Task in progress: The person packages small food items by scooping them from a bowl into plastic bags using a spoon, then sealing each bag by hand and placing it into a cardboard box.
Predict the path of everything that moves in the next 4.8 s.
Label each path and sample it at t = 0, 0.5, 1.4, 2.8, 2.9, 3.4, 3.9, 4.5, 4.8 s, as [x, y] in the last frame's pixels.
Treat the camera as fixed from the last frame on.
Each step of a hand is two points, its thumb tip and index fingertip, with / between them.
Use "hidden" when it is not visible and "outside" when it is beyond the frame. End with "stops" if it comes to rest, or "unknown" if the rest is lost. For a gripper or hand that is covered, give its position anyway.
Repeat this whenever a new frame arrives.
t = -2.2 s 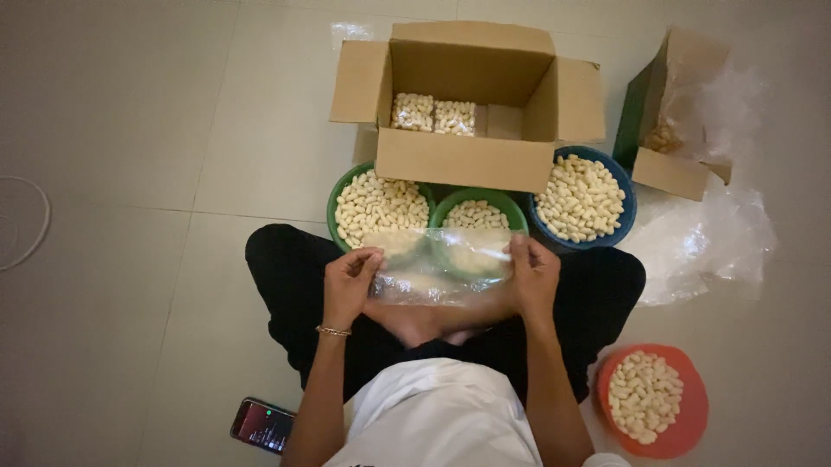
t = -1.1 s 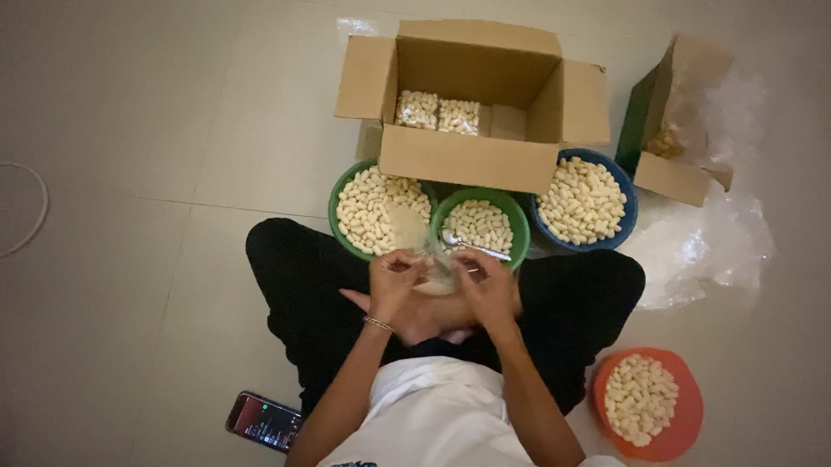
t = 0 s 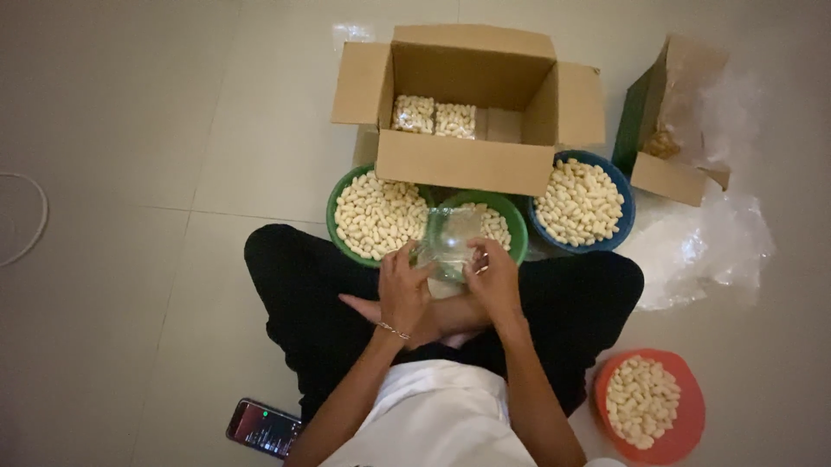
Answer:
clear plastic bag: [449, 243] [420, 234] [435, 228] [421, 273] [415, 271] [413, 254] [421, 262] stops
left hand: [424, 274]/[439, 270] [426, 273]/[437, 258] [420, 266]/[418, 257] [360, 239]/[361, 226] [359, 234]/[364, 228] [352, 231]/[356, 238] [359, 236]/[369, 236] [354, 239]/[373, 238] [353, 239]/[374, 238]
right hand: [466, 267]/[468, 246] [460, 262]/[467, 261] [453, 272]/[448, 271] [454, 286]/[448, 274] [457, 285]/[448, 283] [450, 290]/[443, 275] [452, 289]/[449, 271] [444, 318]/[433, 269] [444, 311]/[433, 261]

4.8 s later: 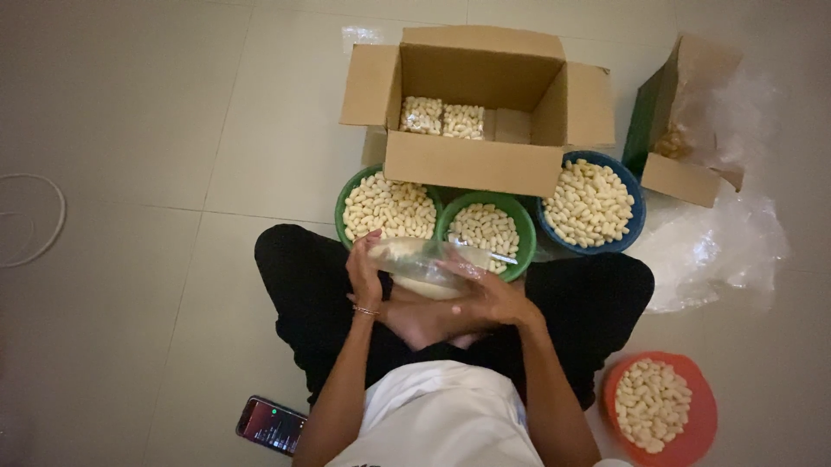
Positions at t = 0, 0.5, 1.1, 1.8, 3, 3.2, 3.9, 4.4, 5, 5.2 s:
clear plastic bag: [423, 263] [430, 272] [417, 239] [422, 237] [420, 230] [419, 232] [420, 232] [421, 233] [436, 239] [433, 236]
metal spoon: [482, 252] [482, 252] [482, 252] [477, 251] [503, 231] [506, 226] [487, 241] [485, 245] [507, 216] [466, 217]
left hand: [359, 242]/[380, 240] [432, 303]/[398, 246] [402, 270]/[389, 234] [403, 272]/[388, 231] [407, 269]/[389, 230] [406, 271]/[389, 231] [406, 270]/[389, 230] [404, 272]/[389, 232] [407, 277]/[397, 235] [410, 272]/[397, 231]
right hand: [449, 313]/[438, 263] [474, 257]/[475, 283] [505, 228]/[499, 228] [499, 259]/[509, 258] [522, 226]/[513, 223] [530, 225]/[526, 220] [514, 230]/[505, 231] [518, 229]/[509, 231] [562, 199]/[551, 199] [515, 204]/[507, 201]

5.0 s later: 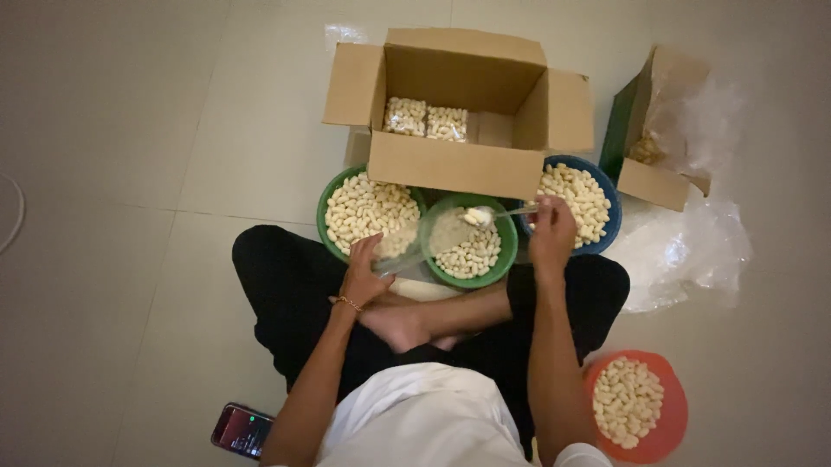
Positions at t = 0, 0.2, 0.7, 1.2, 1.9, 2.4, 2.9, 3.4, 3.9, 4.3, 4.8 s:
clear plastic bag: [422, 240] [418, 237] [380, 217] [399, 224] [398, 223] [399, 224] [401, 223] [403, 223] [420, 235] [425, 241] [414, 228]
metal spoon: [503, 213] [469, 212] [501, 227] [477, 223] [469, 239] [469, 244] [471, 239] [472, 250] [505, 228] [502, 208] [514, 199]
left hand: [392, 277]/[383, 235] [395, 273]/[383, 232] [384, 258]/[363, 226] [393, 257]/[370, 223] [395, 258]/[373, 224] [393, 257]/[373, 225] [395, 258]/[375, 224] [395, 260]/[377, 223] [398, 269]/[385, 230] [398, 272]/[389, 233] [396, 266]/[382, 228]
right hand: [546, 202]/[535, 202] [502, 205]/[494, 202] [534, 228]/[525, 224] [496, 228]/[488, 223] [500, 230]/[491, 230] [500, 232]/[490, 233] [493, 229]/[483, 231] [498, 232]/[488, 238] [543, 217]/[531, 218] [543, 193]/[532, 194] [562, 203]/[553, 194]

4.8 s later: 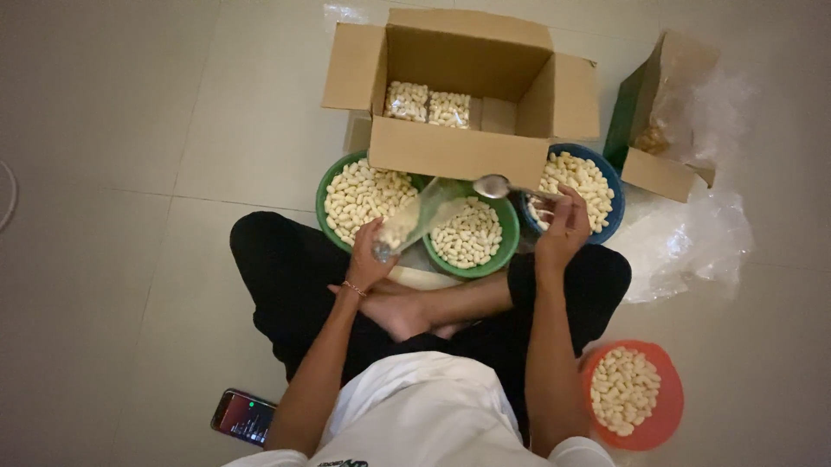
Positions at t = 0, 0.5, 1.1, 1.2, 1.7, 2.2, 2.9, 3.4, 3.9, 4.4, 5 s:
clear plastic bag: [415, 219] [354, 205] [375, 201] [383, 206] [402, 214] [412, 217] [425, 225] [425, 227] [419, 223] [416, 219] [410, 249]
metal spoon: [519, 191] [501, 220] [486, 226] [482, 227] [485, 229] [485, 228] [532, 203] [482, 201] [463, 198] [448, 205] [424, 237]
left hand: [397, 257]/[383, 218] [384, 244]/[362, 215] [394, 247]/[371, 213] [393, 247]/[373, 214] [395, 250]/[379, 215] [392, 254]/[380, 215] [394, 261]/[388, 222] [394, 261]/[388, 221] [394, 257]/[387, 223] [405, 255]/[379, 216] [376, 223]/[410, 228]
right hand: [569, 196]/[559, 186] [524, 218]/[516, 211] [510, 217]/[501, 215] [507, 218]/[497, 215] [509, 221]/[501, 219] [513, 221]/[505, 218] [578, 196]/[570, 191] [519, 191]/[512, 187] [497, 188]/[485, 182] [475, 195]/[464, 191] [447, 226]/[436, 228]

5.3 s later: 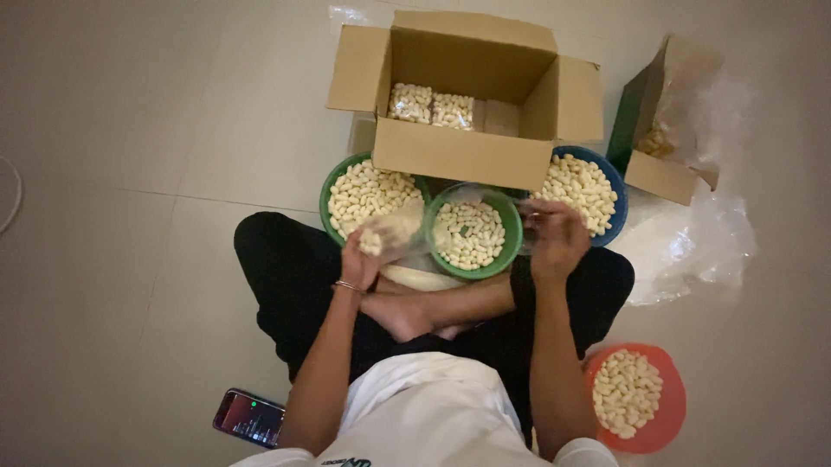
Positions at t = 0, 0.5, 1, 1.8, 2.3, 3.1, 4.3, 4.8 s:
clear plastic bag: [403, 228] [389, 224] [390, 223] [389, 216] [390, 216] [397, 221] stops
metal spoon: [500, 200] [509, 229] [512, 229] [493, 219] [479, 231] [518, 210] [494, 212] [484, 224]
left hand: [360, 229]/[375, 221] [338, 227]/[354, 218] [337, 226]/[357, 219] [338, 225]/[352, 219] [338, 225]/[354, 220] [349, 228]/[365, 222] stops
right hand: [552, 215]/[547, 208] [527, 226]/[521, 221] [534, 225]/[528, 220] [514, 224]/[508, 217] [509, 228]/[501, 225] [569, 207]/[557, 203] [524, 219]/[518, 212] [512, 223]/[503, 219]

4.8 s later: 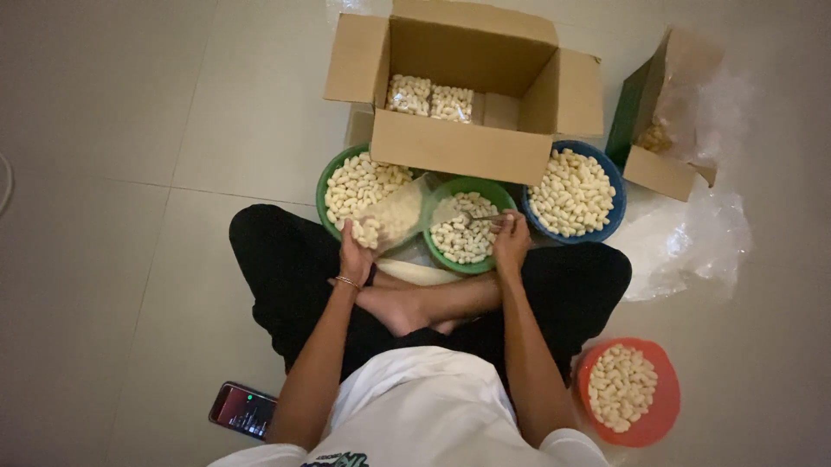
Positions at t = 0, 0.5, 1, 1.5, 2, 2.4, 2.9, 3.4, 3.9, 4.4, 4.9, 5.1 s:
metal spoon: [483, 218] [479, 220] [485, 220] [521, 198] [456, 194] [499, 210] [479, 228] [472, 225] [473, 226] [523, 208] [474, 202] [465, 206]
right hand: [511, 217]/[503, 213] [514, 217]/[504, 215] [521, 218]/[512, 214] [574, 193]/[562, 187] [492, 194]/[481, 187] [541, 206]/[534, 207] [484, 218]/[480, 227] [502, 215]/[493, 217] [501, 217]/[493, 217] [563, 202]/[556, 197] [504, 195]/[501, 192] [494, 208]/[490, 202]

